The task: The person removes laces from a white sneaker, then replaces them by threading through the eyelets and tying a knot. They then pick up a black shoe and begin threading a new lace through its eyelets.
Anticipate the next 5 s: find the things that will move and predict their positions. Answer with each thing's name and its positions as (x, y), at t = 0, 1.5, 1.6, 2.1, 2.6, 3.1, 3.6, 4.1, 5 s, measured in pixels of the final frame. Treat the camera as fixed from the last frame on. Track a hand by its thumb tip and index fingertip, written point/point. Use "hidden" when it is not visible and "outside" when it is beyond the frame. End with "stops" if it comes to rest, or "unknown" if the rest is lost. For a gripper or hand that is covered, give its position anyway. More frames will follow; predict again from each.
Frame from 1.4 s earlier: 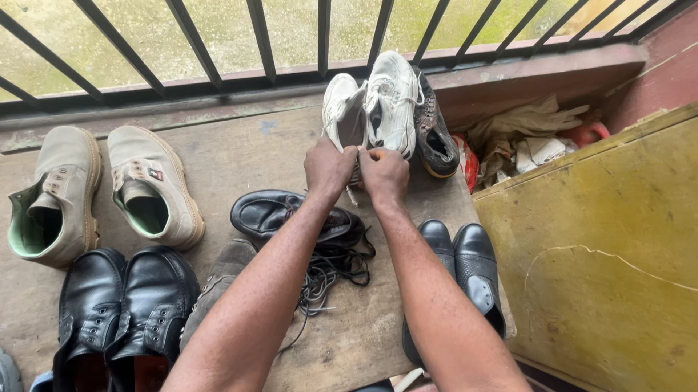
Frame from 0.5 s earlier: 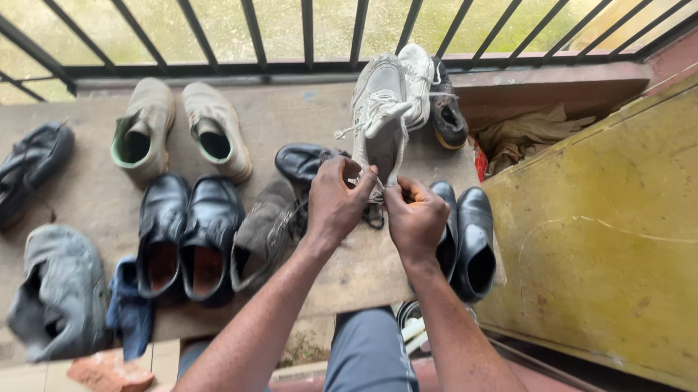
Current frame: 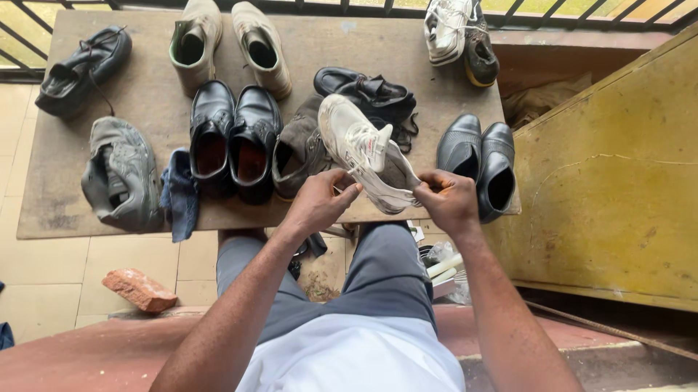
white sneaker: (365, 152) (355, 204) (351, 202) (357, 198) (351, 194) (356, 195) (355, 195) (350, 198) (358, 202)
white shoelace: (361, 143) (355, 210) (349, 207) (358, 197) (354, 199) (358, 201) (357, 197) (352, 193) (348, 196)
left hand: (362, 185)/(353, 185) (345, 186)/(341, 178) (340, 186)/(334, 173) (355, 202)/(355, 197) (358, 201)/(352, 196) (345, 197)/(343, 198) (338, 185)/(329, 178) (343, 181)/(342, 181) (364, 186)/(360, 185)
right hand: (418, 185)/(414, 177) (367, 193)/(370, 192) (369, 191)/(370, 189) (367, 186)/(381, 183) (368, 190)/(367, 196) (374, 183)/(371, 183) (372, 178)/(371, 183) (364, 196)/(367, 199) (369, 189)/(370, 191)

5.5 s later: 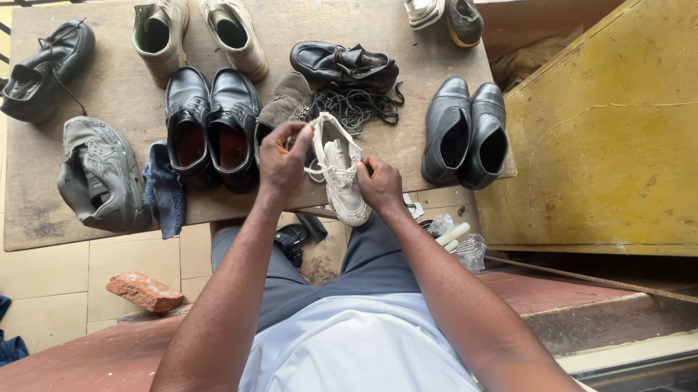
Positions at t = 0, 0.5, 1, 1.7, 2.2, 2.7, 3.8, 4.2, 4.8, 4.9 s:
white sneaker: (339, 171) (342, 196) (341, 169) stops
white shoelace: (333, 173) (359, 121) (338, 175) (340, 176) (346, 168) (346, 166) (325, 186) (343, 173) (338, 170) (347, 173)
left hand: (307, 129)/(311, 131) (360, 120)/(363, 113) (309, 177)/(293, 162) (334, 167)/(341, 148) (337, 177)/(331, 175) (330, 190)/(325, 182) (322, 156)/(309, 159) (328, 165)/(321, 168) (317, 164)/(312, 173) (316, 166)/(312, 175)
right hand: (359, 165)/(362, 170) (338, 171)/(344, 159) (369, 151)/(363, 148) (347, 184)/(347, 183) (355, 153)/(356, 145) (360, 156)/(363, 158) (344, 169)/(345, 166) (363, 154)/(353, 157) (356, 140)/(355, 148) (385, 124)/(377, 129)

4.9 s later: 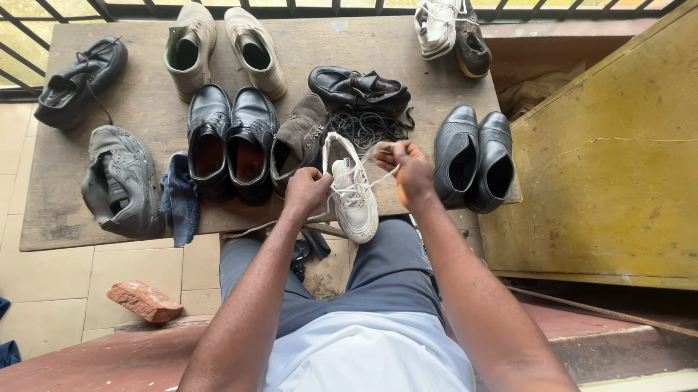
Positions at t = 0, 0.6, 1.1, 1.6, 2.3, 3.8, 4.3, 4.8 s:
white shoelace: (359, 188) (372, 181) (374, 187) (374, 178) (355, 191) (356, 183) (381, 184) (407, 164)
left hand: (329, 180)/(324, 189) (349, 178)/(341, 171) (353, 191)/(352, 188) (354, 190)/(351, 187) (336, 182)/(329, 183) (335, 178)/(326, 180) (352, 180)/(349, 173) (357, 185)/(353, 180)
right hand: (397, 144)/(389, 148) (425, 128)/(420, 124) (382, 178)/(388, 159) (356, 197)/(366, 187) (362, 182)/(366, 183) (374, 161)/(369, 161) (417, 161)/(432, 144) (364, 174)/(370, 177)

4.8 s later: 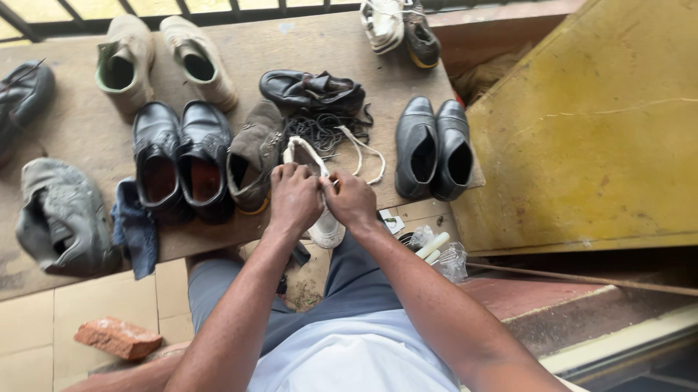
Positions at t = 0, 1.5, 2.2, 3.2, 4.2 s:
white sneaker: (322, 196) (314, 184) (323, 179) (316, 183) (318, 183)
white shoelace: (364, 161) (314, 185) (310, 191) (327, 193) (322, 184)
left hand: (316, 189)/(313, 184) (305, 174)/(302, 190) (277, 182)/(278, 191) (308, 175)/(302, 177) (305, 181)/(300, 179)
right hand: (322, 177)/(329, 179) (327, 164)/(328, 165) (342, 160)/(349, 162) (339, 189)/(338, 196) (337, 177)/(334, 179)

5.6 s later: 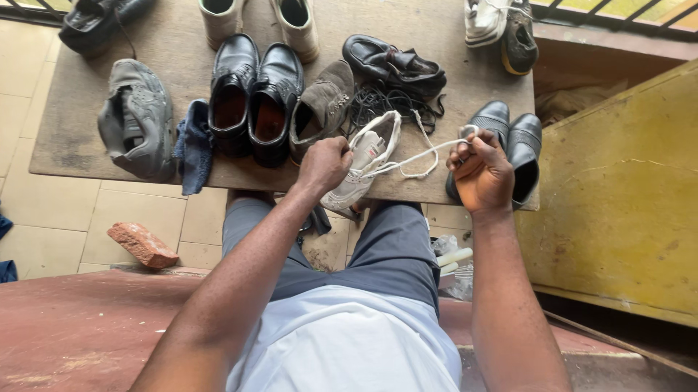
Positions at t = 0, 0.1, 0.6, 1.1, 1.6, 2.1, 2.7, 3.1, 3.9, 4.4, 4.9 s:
white sneaker: (362, 162) (362, 163) (374, 161) (386, 155) (398, 161) (395, 159) (386, 161) (380, 160) stops
white shoelace: (401, 163) (402, 163) (416, 158) (404, 167) (412, 166) (398, 172) (399, 174) (392, 170) (386, 170) (399, 169) (365, 182)
left hand: (351, 154)/(347, 150) (351, 154)/(348, 145) (359, 173)/(359, 168) (368, 171)/(369, 167) (399, 176)/(391, 171) (381, 166)/(377, 178) (375, 174)/(379, 181) (377, 184)/(373, 179) (357, 152)/(354, 136) (381, 168)/(379, 167) (335, 150)/(343, 151)
right hand: (477, 141)/(474, 140) (472, 142)/(470, 137) (388, 170)/(392, 172) (374, 171)/(387, 189) (407, 175)/(414, 176) (400, 172)/(409, 183) (393, 175)/(400, 184) (388, 175)/(396, 183) (384, 175)/(394, 184) (385, 175)/(394, 184) (392, 176)/(396, 185)

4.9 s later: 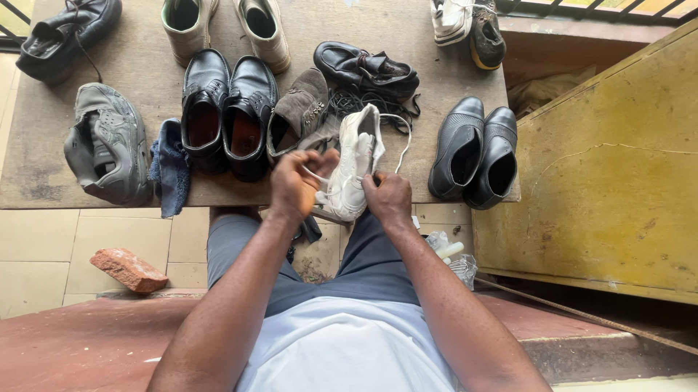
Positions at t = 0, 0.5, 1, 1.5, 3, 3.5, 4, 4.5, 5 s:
white shoelace: (338, 184) (348, 182) (362, 181) (400, 155) (393, 157) (379, 161) (391, 158) stops
left hand: (304, 154)/(313, 155) (317, 148)/(301, 127) (339, 159)/(332, 159) (325, 154)/(320, 155) (336, 156)/(332, 158) (330, 170)/(333, 161) (326, 167)/(330, 171) (317, 162)/(326, 176) (325, 165)/(330, 167)
right hand: (365, 175)/(370, 185) (375, 175)/(376, 172) (372, 182)/(372, 186) (488, 140)/(482, 138) (439, 160)/(439, 158) (372, 180)/(376, 161) (351, 180)/(350, 169) stops

